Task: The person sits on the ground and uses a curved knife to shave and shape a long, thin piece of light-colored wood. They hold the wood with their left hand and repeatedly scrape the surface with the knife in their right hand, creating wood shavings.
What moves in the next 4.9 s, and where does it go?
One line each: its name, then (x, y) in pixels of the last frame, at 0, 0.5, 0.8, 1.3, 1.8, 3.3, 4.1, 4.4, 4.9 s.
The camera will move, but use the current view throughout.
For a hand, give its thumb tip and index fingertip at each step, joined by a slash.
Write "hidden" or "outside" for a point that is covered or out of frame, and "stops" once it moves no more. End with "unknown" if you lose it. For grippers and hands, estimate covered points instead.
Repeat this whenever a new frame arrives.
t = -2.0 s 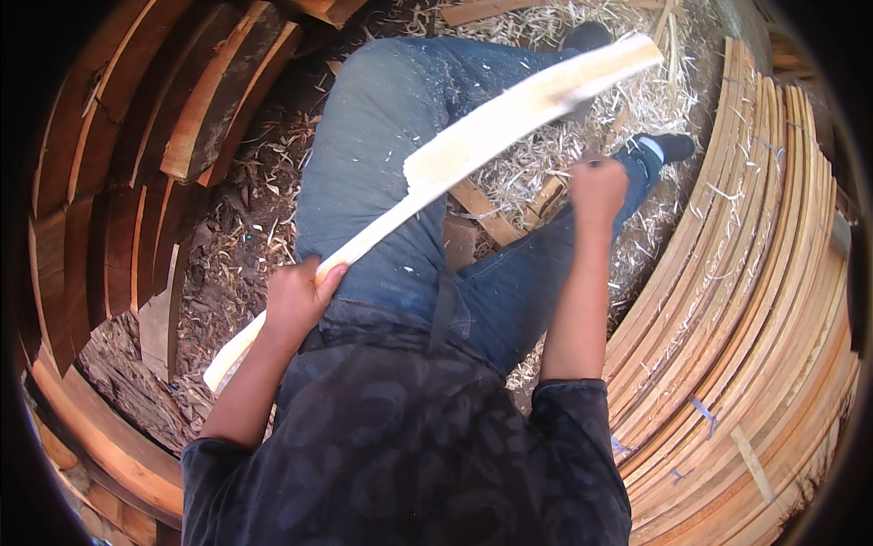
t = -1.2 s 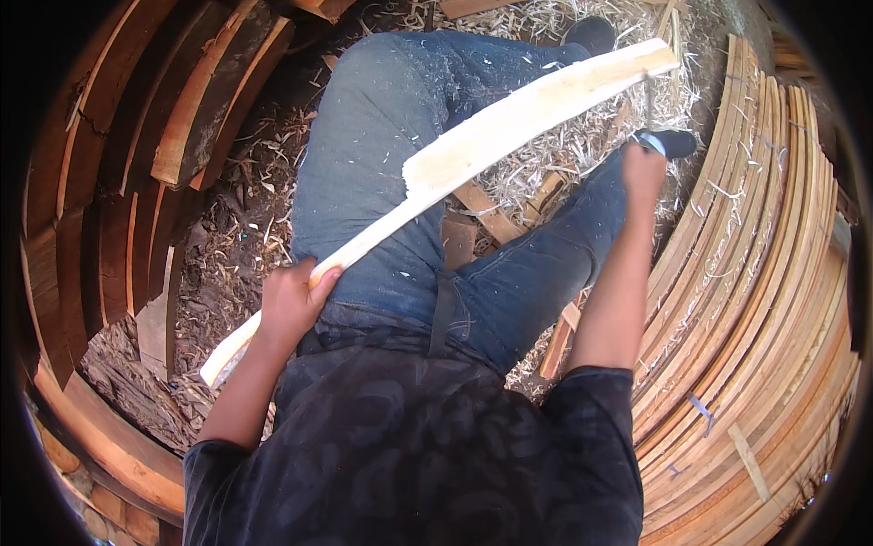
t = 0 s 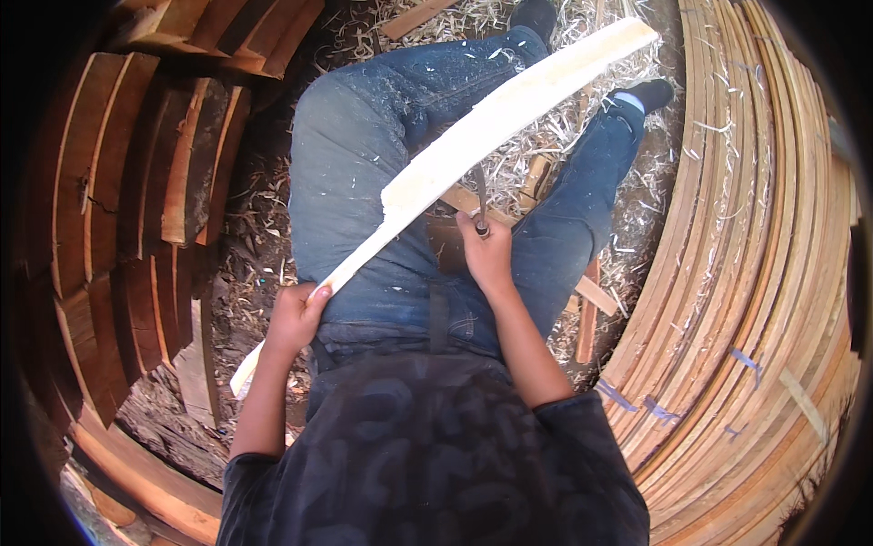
long pale wooden piece: (420, 191) (418, 207) (396, 210) (419, 207) (435, 215) (435, 208) (425, 209) (430, 206) (432, 198)
curved knife: (482, 194) (537, 209) (538, 210) (457, 220) (503, 212) (479, 213) (614, 175) (482, 213) (493, 196)
left hand: (327, 288)/(315, 303) (328, 315)/(314, 318) (322, 323)/(306, 332) (330, 303)/(307, 324) (341, 309)/(311, 322) (336, 273)/(307, 311) (333, 266)/(316, 301) (333, 263)/(317, 299) (336, 258)/(321, 297)
right hand: (461, 213)/(466, 227) (527, 214)/(520, 226) (534, 216)/(511, 235) (465, 240)/(485, 242) (503, 263)/(514, 250) (492, 247)/(511, 248) (594, 198)/(586, 218) (508, 241)/(527, 246) (520, 214)/(534, 223)

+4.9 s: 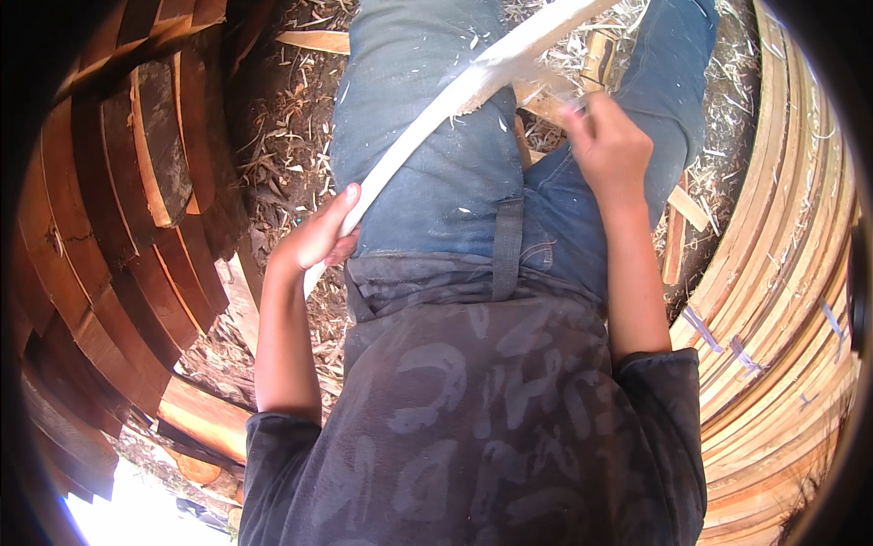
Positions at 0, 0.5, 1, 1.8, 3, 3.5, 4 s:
long pale wooden piece: (464, 90) (473, 99) (474, 86) (479, 91) (477, 88) (470, 75) (476, 76)
curved knife: (543, 76) (605, 66) (565, 47) (705, 17) (734, 18) (570, 15) (555, 34)
left hand: (354, 184)/(349, 231) (345, 186)/(346, 239) (366, 193)/(345, 246) (382, 197)/(346, 239) (383, 203)/(356, 228) (381, 201)/(358, 228) (388, 199)/(360, 228)
right hand: (583, 97)/(604, 110) (596, 118)/(595, 129) (594, 85)/(612, 107) (700, 52)/(700, 73) (734, 55)/(727, 79) (602, 56)/(628, 72) (607, 69)/(625, 87)

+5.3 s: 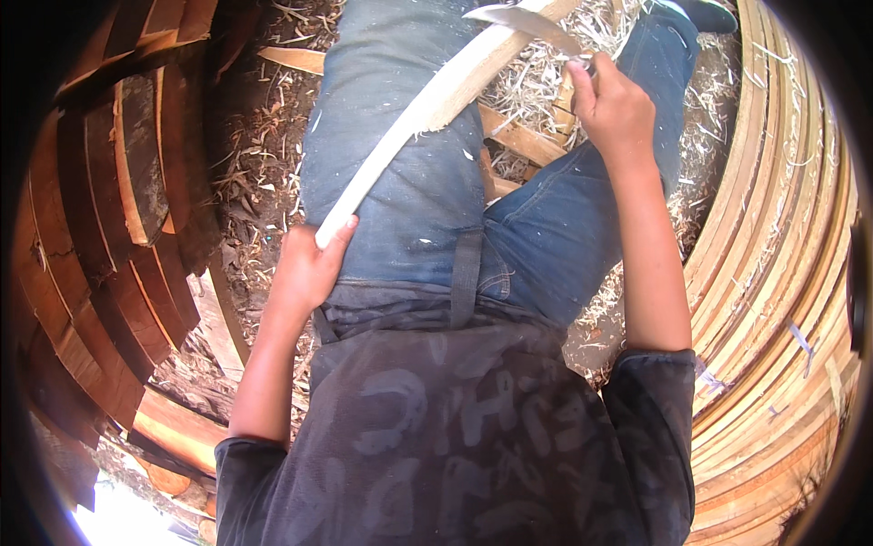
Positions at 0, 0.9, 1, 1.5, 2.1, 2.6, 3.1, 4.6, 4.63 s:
long pale wooden piece: (442, 101) (449, 109) (447, 108) (447, 108) (451, 102) (452, 112) (453, 104) (468, 113) (464, 118)
curved knife: (540, 27) (673, 26) (636, 33) (673, 30) (643, 30) (517, 74) (589, 20) (676, 10) (683, 12)
right hand: (580, 62)/(598, 75) (668, 58)/(670, 83) (637, 70)/(644, 95) (658, 64)/(662, 90) (629, 70)/(633, 76) (555, 117)/(569, 119) (623, 76)/(629, 81) (691, 53)/(699, 62) (695, 55)/(702, 62)

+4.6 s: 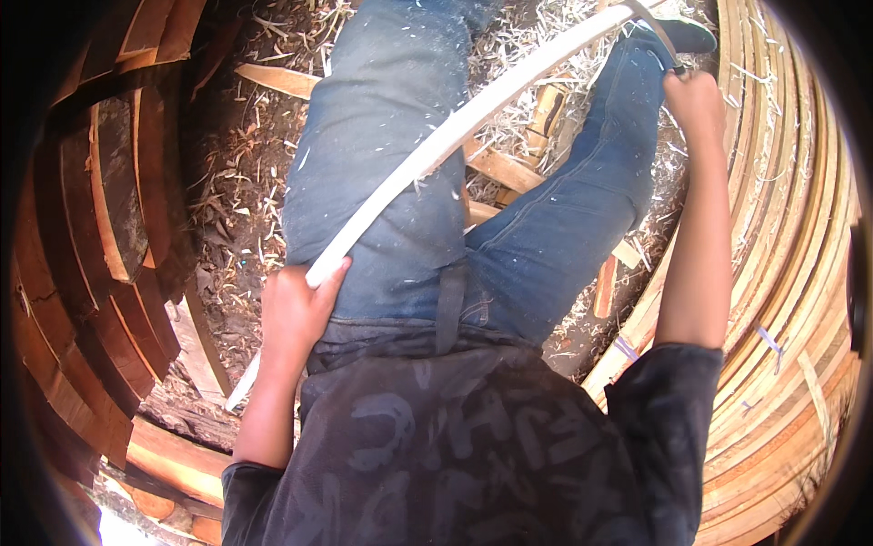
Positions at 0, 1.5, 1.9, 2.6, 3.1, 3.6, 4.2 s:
long pale wooden piece: (439, 147) (419, 153) (416, 156) (417, 156) (425, 172) (401, 191) (404, 184)
curved knife: (660, 34) (570, 49) (548, 52) (576, 29) (658, 133) (579, 146) (675, 126)
left hand: (341, 263)/(314, 286) (320, 272)/(298, 297) (322, 271)/(299, 295) (323, 270)/(296, 294) (308, 296)/(282, 311) (312, 304)/(286, 308) (316, 296)/(294, 298)
right hand: (669, 77)/(675, 83) (630, 70)/(628, 66) (630, 57)/(628, 60) (650, 60)/(651, 67) (643, 130)/(637, 156) (604, 176)/(606, 181) (668, 162)/(668, 159)

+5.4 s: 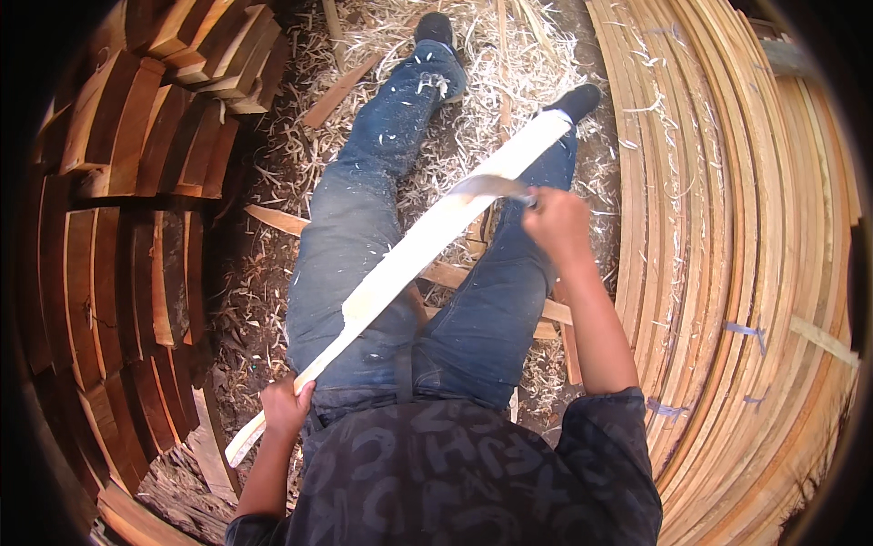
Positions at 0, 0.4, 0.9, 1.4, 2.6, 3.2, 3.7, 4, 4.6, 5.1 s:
long pale wooden piece: (377, 292) (379, 290) (385, 291) (378, 292) (376, 284) (381, 291) (379, 278) (382, 276) stops
curved knife: (496, 187) (500, 193) (630, 143) (538, 215) (558, 150) (599, 168) (549, 138) (556, 112) (633, 200) (537, 169)
right hand: (542, 195)/(544, 191) (546, 192)/(546, 186) (594, 174)/(596, 181) (549, 230)/(547, 242) (574, 181)/(577, 184) (583, 185)/(580, 201) (569, 170)/(573, 169) (571, 146)/(578, 149) (619, 212)/(620, 232) (561, 193)/(569, 193)

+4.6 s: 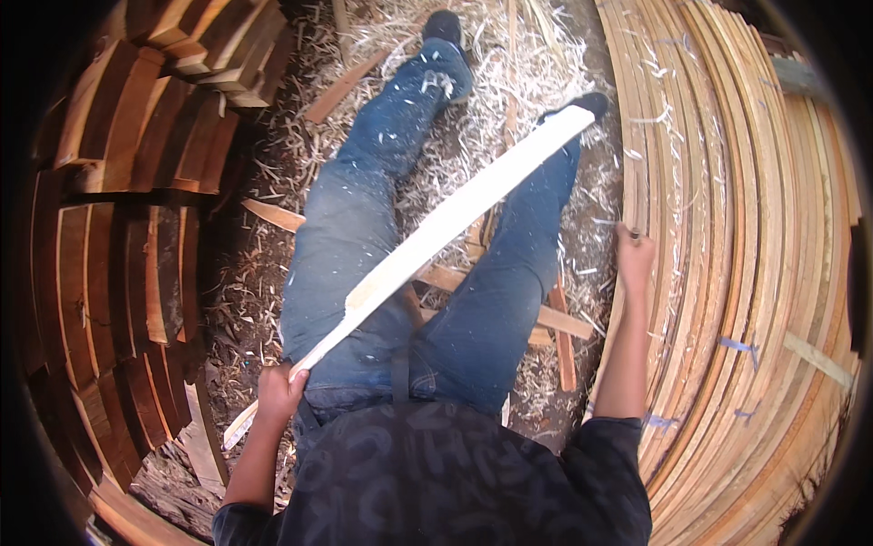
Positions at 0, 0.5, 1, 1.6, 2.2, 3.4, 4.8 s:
long pale wooden piece: (382, 281) (383, 278) (392, 276) (392, 273) (391, 282) (392, 280) (402, 272)
curved knife: (636, 212) (541, 176) (586, 150) (619, 156) (540, 190) (621, 176) (524, 186)
left hand: (307, 369)/(292, 379) (313, 369)/(290, 377) (322, 368)/(298, 375) (321, 364)/(298, 370) (315, 374)/(290, 380) (323, 372)/(296, 376) (329, 367)/(301, 376)
right hand: (621, 223)/(620, 243) (564, 202)/(572, 202) (596, 184)/(607, 187) (611, 184)/(616, 188) (567, 221)/(576, 225) (610, 207)/(617, 214) (564, 204)/(572, 207)

